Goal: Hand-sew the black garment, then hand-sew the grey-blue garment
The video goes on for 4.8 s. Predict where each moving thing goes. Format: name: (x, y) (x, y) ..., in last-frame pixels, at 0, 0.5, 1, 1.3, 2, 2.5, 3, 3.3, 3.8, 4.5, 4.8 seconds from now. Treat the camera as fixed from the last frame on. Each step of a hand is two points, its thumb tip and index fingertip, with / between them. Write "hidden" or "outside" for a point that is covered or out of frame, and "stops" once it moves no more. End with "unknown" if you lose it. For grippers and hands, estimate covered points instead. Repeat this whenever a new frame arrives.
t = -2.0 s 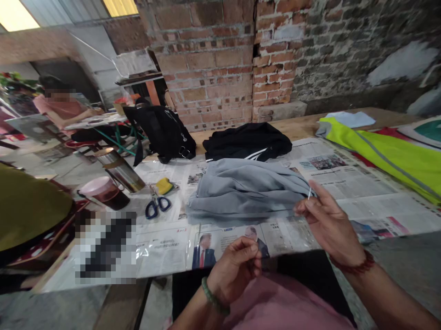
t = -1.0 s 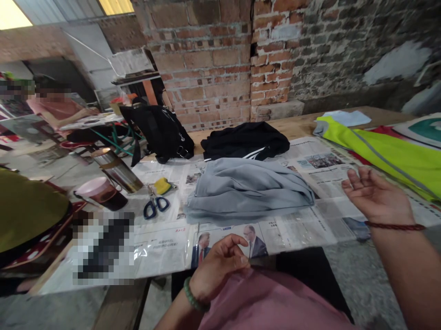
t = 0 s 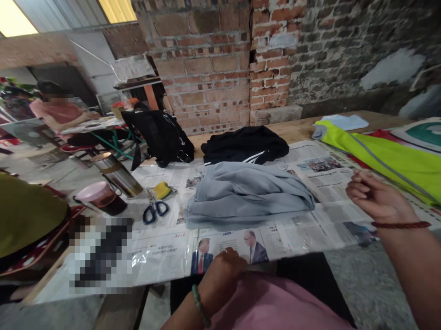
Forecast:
sewing needle with thread: (354, 176) (362, 124) (279, 186) (278, 189) (277, 190) (276, 189) (275, 190) (270, 193) (258, 202) (259, 200) (259, 196)
left hand: (239, 271)/(245, 281) (253, 228)/(255, 226) (222, 192)/(225, 181) (210, 199)/(214, 197) (238, 204)/(244, 194) (259, 190)/(258, 196) (258, 203)/(263, 202) (254, 203)/(260, 198) (253, 198)/(256, 197) (257, 200)/(262, 203) (253, 197)/(258, 197)
right hand: (357, 177)/(361, 174) (365, 127)/(362, 122) (280, 187)/(277, 190) (280, 188)/(276, 190) (279, 190)/(275, 191) (279, 189)/(275, 192) (278, 190)/(274, 191) (272, 195)/(268, 196) (261, 207)/(260, 214) (260, 200)/(258, 206) (263, 201)/(260, 200)

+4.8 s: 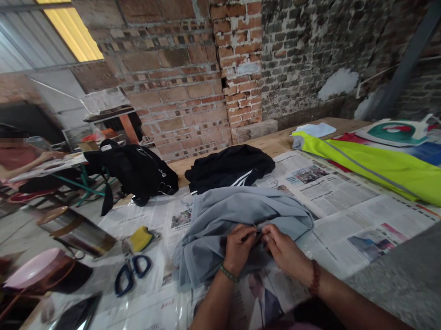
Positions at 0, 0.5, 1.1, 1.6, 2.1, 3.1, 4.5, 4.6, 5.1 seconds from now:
sewing needle with thread: (260, 231) (256, 229) (262, 209) (265, 173) (274, 151) (255, 225) (252, 227) (252, 227) (258, 218)
right hand: (266, 237)/(262, 236) (257, 229)/(257, 231) (262, 202)/(265, 207) (263, 178)/(264, 177) (274, 153)/(272, 153) (262, 222)/(255, 227) (251, 224)/(255, 227) (252, 225)/(254, 229) (264, 220)/(255, 217)

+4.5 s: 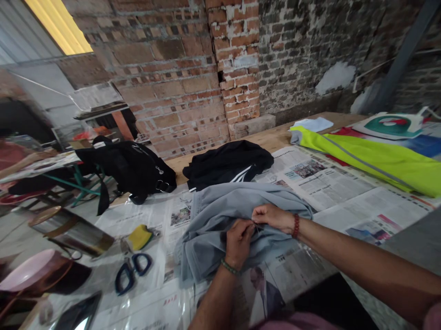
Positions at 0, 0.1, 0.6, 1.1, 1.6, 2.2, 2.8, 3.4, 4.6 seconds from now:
sewing needle with thread: (253, 222) (253, 222) (258, 212) (253, 222) (253, 224) (252, 200) (268, 158) (279, 138) (255, 239)
right hand: (252, 219)/(256, 222) (252, 220)/(255, 224) (265, 215)/(256, 211) (258, 227)/(255, 229) (259, 230)/(254, 235) (252, 201)/(253, 204) (269, 161)/(270, 160) (277, 138)/(279, 139) (254, 241)/(257, 248)

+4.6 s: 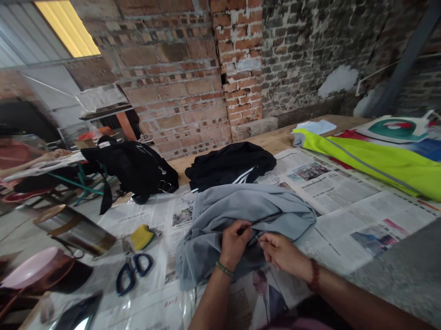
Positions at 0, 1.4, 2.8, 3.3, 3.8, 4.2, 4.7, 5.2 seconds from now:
sewing needle with thread: (258, 241) (261, 230) (259, 204) (250, 195) (251, 162) (248, 175) (271, 175) (279, 121)
left hand: (251, 230)/(254, 228) (252, 231)/(258, 231) (257, 234)/(263, 234) (258, 233)/(262, 233) (256, 233)/(260, 232) (257, 233)/(260, 231) (253, 227)/(256, 226) (253, 227)/(258, 223)
right hand: (258, 242)/(260, 250) (266, 236)/(264, 236) (258, 204)/(260, 206) (255, 199)/(248, 201) (256, 167)/(247, 168) (251, 179)/(247, 180) (274, 175)/(270, 175) (281, 120)/(279, 120)

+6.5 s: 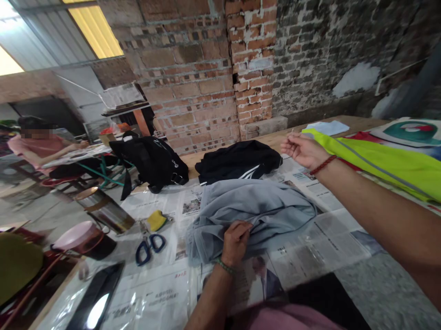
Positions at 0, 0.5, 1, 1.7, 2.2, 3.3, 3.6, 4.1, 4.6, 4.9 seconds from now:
sewing needle with thread: (287, 137) (266, 150) (264, 222) (263, 227) (264, 228) (260, 226) (254, 231) (252, 231) (243, 237) (247, 216)
left hand: (249, 229)/(256, 228) (249, 229)/(255, 227) (251, 232)/(257, 230) (254, 234)/(262, 234) (256, 235)/(263, 235) (253, 232)/(257, 234) (252, 231)/(255, 237) (253, 231)/(252, 242) stops
right hand: (287, 139)/(289, 139) (269, 152)/(267, 151) (270, 222)/(263, 223) (274, 230)/(262, 230) (268, 228)/(260, 218) (264, 222)/(258, 221) (263, 239)/(254, 231) (257, 234)/(253, 235) (248, 240)/(245, 244) (247, 218)/(246, 216)

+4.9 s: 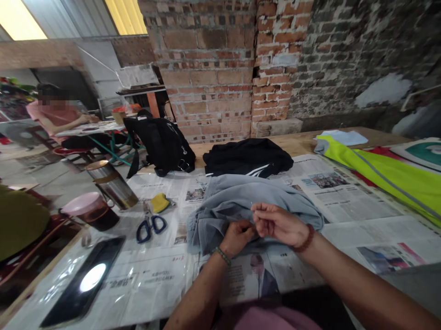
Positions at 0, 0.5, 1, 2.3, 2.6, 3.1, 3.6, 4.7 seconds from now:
grey-blue garment: (252, 210) (251, 212) (251, 212) (251, 212) (251, 212) (255, 216) (256, 220) (261, 224)
sewing needle with thread: (254, 211) (266, 177) (274, 156) (260, 239) (258, 237) (257, 240) (256, 242) (260, 242)
left hand: (258, 228)/(255, 238) (257, 228)/(257, 236) (257, 228)/(258, 236) (254, 231)/(255, 234) (255, 232)/(255, 233) (254, 237)/(256, 238) (253, 244)/(257, 238) unknown
right hand: (254, 212)/(253, 211) (268, 177)/(268, 179) (277, 155)/(275, 156) (263, 242)/(262, 251) (260, 241)/(260, 250) (258, 244)/(259, 253) (257, 247)/(255, 248) (269, 244)/(265, 230)

